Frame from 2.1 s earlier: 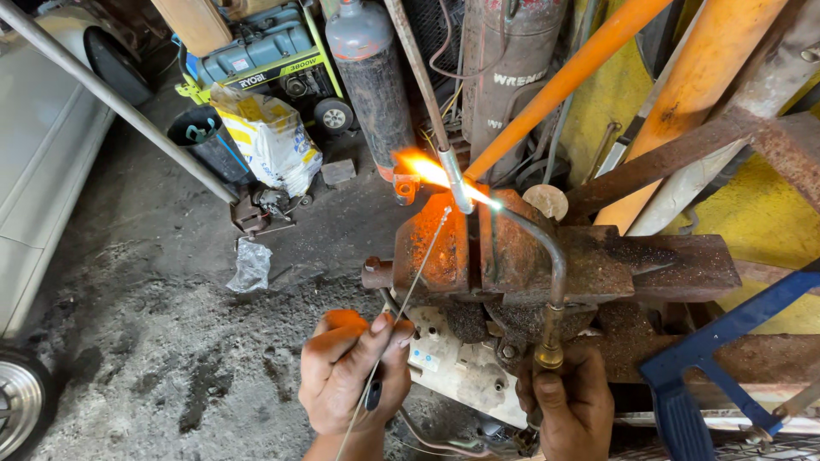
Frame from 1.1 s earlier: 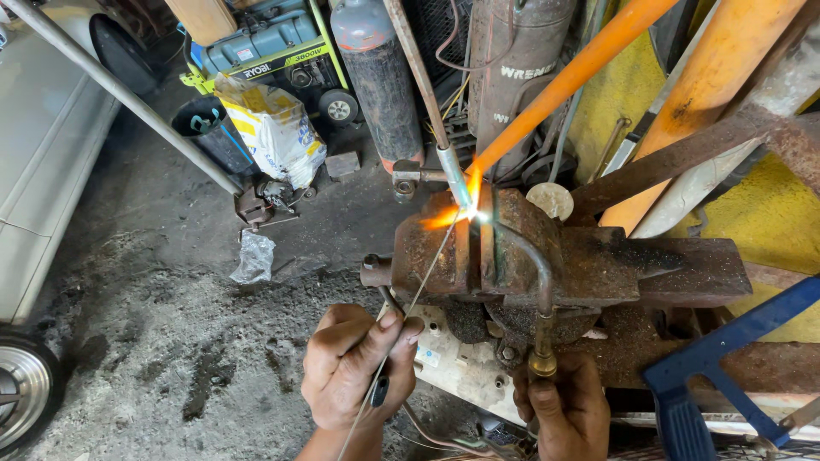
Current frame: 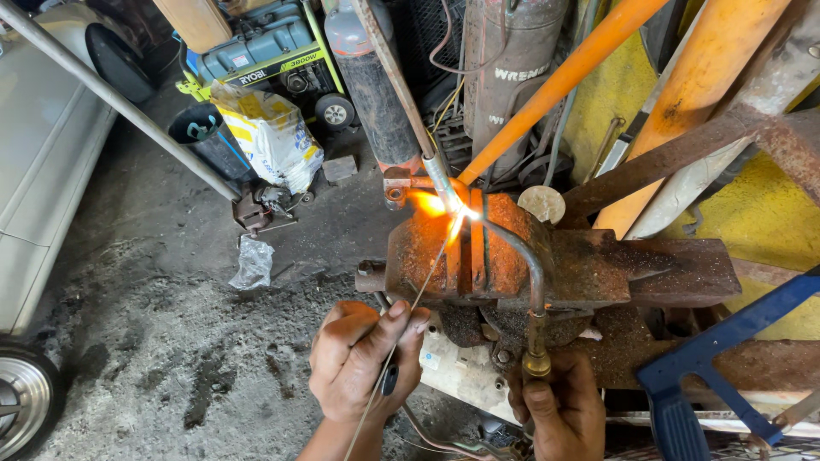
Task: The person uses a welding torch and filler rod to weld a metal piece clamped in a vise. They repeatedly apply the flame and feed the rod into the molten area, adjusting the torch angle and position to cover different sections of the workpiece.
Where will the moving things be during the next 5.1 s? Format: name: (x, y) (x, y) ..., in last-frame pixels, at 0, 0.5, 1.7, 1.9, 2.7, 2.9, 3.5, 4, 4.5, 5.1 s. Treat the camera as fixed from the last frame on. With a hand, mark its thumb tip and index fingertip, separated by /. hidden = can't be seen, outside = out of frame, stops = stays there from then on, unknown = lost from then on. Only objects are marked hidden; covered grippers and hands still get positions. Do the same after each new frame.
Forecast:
brass gas welding torch: (536, 356) (537, 357) (539, 359) (538, 358) (541, 357) (536, 360) (526, 362) (556, 355) (526, 375) (647, 436)
thin metal filler rod: (396, 343) (394, 342) (400, 341) (398, 338) (401, 337) (396, 338) (372, 341) (364, 351) (341, 353) (306, 172)
small black lighter: (388, 379) (386, 379) (392, 378) (391, 373) (395, 369) (393, 364) (361, 387) (353, 395) (335, 381) (314, 175)
left hand: (427, 313)/(404, 306) (426, 311)/(401, 305) (436, 312)/(410, 301) (429, 304)/(407, 294) (430, 304)/(410, 295) (428, 297)/(410, 289) (393, 311)/(372, 310) (394, 317)/(369, 317) (382, 311)/(358, 311) (341, 154)/(349, 159)
right hand: (533, 380)/(537, 370) (533, 379)/(538, 374) (535, 381)/(538, 372) (534, 379)/(536, 373) (536, 382)/(538, 373) (533, 383)/(538, 377) (523, 385)/(525, 377) (549, 381)/(552, 371) (519, 401)/(525, 389) outside/(633, 450)

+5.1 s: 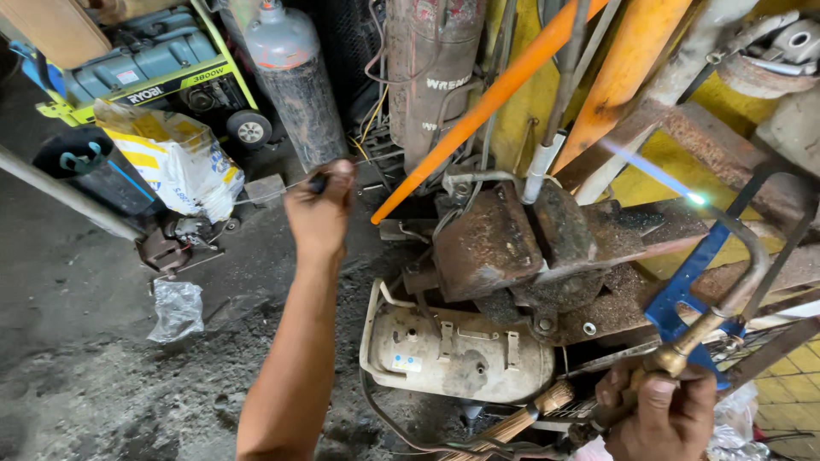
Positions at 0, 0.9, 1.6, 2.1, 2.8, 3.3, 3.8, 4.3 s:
brass gas welding torch: (673, 353) (726, 434) (632, 414) (565, 339) (558, 325) (560, 326) (563, 327) (556, 328)
thin metal filler rod: (307, 182) (482, 149) (377, 149) (459, 322) (469, 332) (491, 331) (505, 330) (501, 328)
small black lighter: (316, 184) (490, 159) (470, 236) (442, 341) (458, 360) (485, 343) (497, 345) (493, 340)
left hand: (347, 160)/(350, 165) (515, 159)/(518, 160) (389, 149)/(388, 151) (493, 302)/(481, 286) (490, 303)/(490, 297) (515, 296)/(513, 282) (518, 295)/(516, 284) (519, 295)/(510, 281)
right hand: (664, 378)/(662, 369) (709, 460)/outside (621, 437)/(613, 427) (568, 363)/(560, 352) (561, 348)/(556, 343) (563, 347)/(555, 347) (567, 347)/(560, 345) (559, 350)/(552, 345)

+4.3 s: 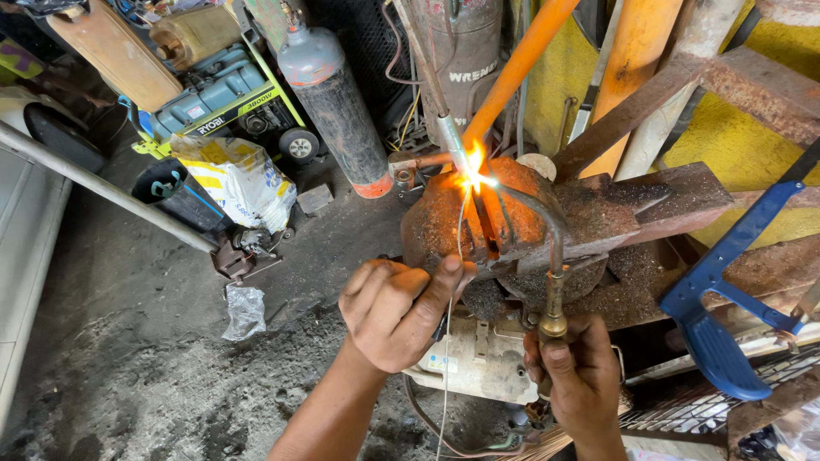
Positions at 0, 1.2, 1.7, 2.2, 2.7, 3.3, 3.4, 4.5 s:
brass gas welding torch: (553, 319) (547, 314) (523, 339) (562, 341) (542, 337) (539, 333) (551, 336) (535, 334)
thin metal filler rod: (450, 314) (436, 318) (431, 322) (403, 321) (384, 313) (380, 304) stops
small black lighter: (441, 327) (422, 353) (416, 362) (384, 355) (365, 342) (362, 331) stops
left hand: (475, 279)/(454, 263) (461, 295)/(439, 280) (459, 302)/(434, 290) (437, 305)/(407, 291) (417, 297)/(385, 283) (413, 289)/(383, 274) stops
right hand: (554, 342)/(553, 337) (550, 335)/(547, 329) (527, 364)/(524, 355) (548, 367)/(559, 353) (525, 356)/(540, 346) (524, 352)/(536, 342) (534, 351)/(546, 345) (521, 353)/(536, 344)

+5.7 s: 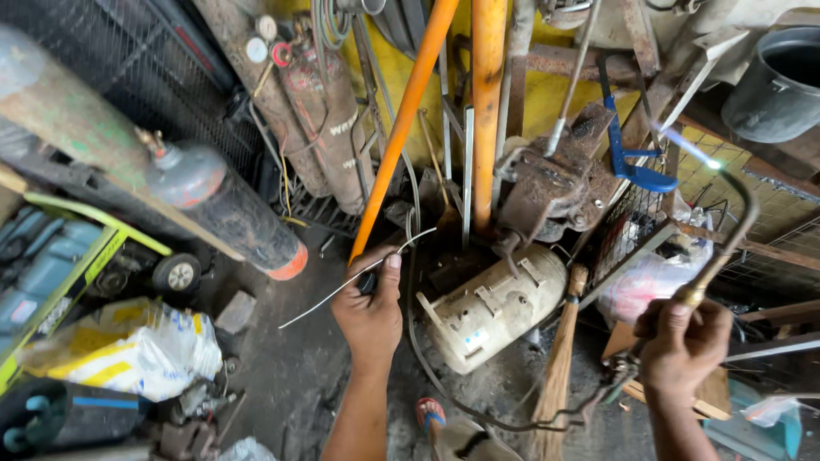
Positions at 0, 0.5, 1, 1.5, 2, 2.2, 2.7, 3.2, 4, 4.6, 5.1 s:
brass gas welding torch: (692, 293) (676, 313) (513, 405) (473, 415) (449, 384) (440, 385) (438, 315) (459, 283) (464, 282) stops
thin metal filler rod: (359, 274) (347, 166) (462, 123) (536, 128) (545, 140) (543, 143) (563, 110) (578, 129) (574, 123) (578, 129) (575, 130)
small black lighter: (366, 282) (353, 181) (465, 138) (531, 135) (542, 149) (540, 149) (553, 105) (570, 128) (566, 123) (570, 128) (565, 136)
left hand: (392, 256)/(388, 250) (378, 176)/(376, 172) (482, 145)/(483, 145) (545, 146)/(542, 147) (552, 160)/(541, 164) (549, 161)/(541, 164) (560, 120)/(566, 125) (569, 147)/(576, 146) (565, 145)/(571, 141) (568, 149)/(577, 146) (563, 156)/(573, 150)
right hand: (679, 300)/(683, 304) (655, 321)/(658, 333) (498, 395)/(498, 412) (463, 400)/(455, 415) (439, 370)/(449, 389) (431, 371)/(443, 382) (437, 303)/(446, 319) (460, 274)/(469, 288) (463, 272)/(474, 287) stops

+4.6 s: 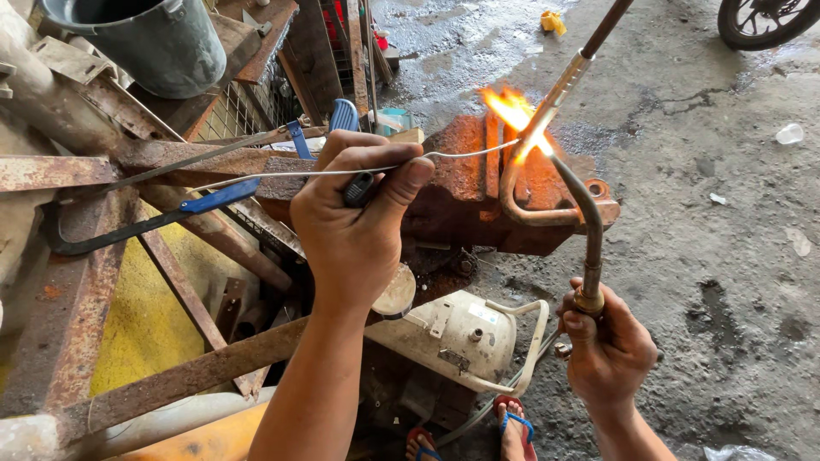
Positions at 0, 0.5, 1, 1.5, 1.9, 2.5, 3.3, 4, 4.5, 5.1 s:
brass gas welding torch: (589, 300) (584, 299) (583, 300) (584, 302) (580, 301) (553, 319) (604, 346) (578, 329) (575, 327) (572, 320)
thin metal filler rod: (365, 170) (370, 173) (371, 176) (370, 175) (370, 172) (289, 158) (384, 84) (421, 74) (417, 70) (363, 72)
small black lighter: (359, 188) (382, 190) (381, 194) (383, 193) (384, 188) (286, 184) (378, 108) (418, 100) (422, 104) (365, 105)
left hand: (428, 166)/(416, 154) (448, 168)/(434, 153) (447, 170)/(432, 155) (450, 170)/(436, 155) (449, 166)/(435, 151) (334, 148)/(340, 147) (416, 105)/(438, 123) (468, 88)/(476, 102) (472, 93)/(479, 103) (416, 83)/(434, 88)
right hand: (572, 308)/(581, 283) (567, 311)/(578, 283) (567, 311)/(576, 285) (570, 312)/(577, 285) (566, 310)/(573, 285) (542, 331)/(551, 300) (579, 357)/(599, 332) (558, 341)/(575, 316) (553, 338)/(574, 312) (550, 331)/(568, 307)

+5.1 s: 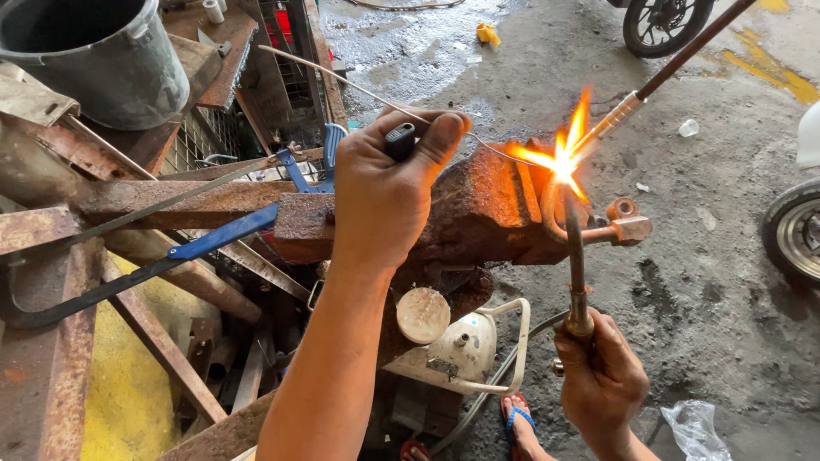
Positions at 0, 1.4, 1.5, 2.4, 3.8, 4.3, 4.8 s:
brass gas welding torch: (579, 321) (735, 316) (744, 316) (764, 303) (633, 354) (651, 358) (622, 370)
thin metal filler rod: (397, 108) (290, 299) (293, 307) (289, 344) (382, 107) (435, 108) (477, 92)
small black lighter: (400, 140) (286, 315) (297, 316) (275, 363) (350, 115) (382, 89) (448, 75)
left hand: (460, 118)/(464, 120) (312, 281)/(314, 300) (320, 275)/(320, 291) (297, 322)/(307, 340) (417, 114)/(409, 105) (439, 114)/(438, 108) (499, 112)/(502, 97)
right hand: (560, 334)/(574, 310) (711, 328)/(716, 308) (720, 327)/(725, 309) (743, 311)/(743, 295) (615, 360)/(635, 333) (621, 360)/(646, 337) (598, 373)/(625, 346)

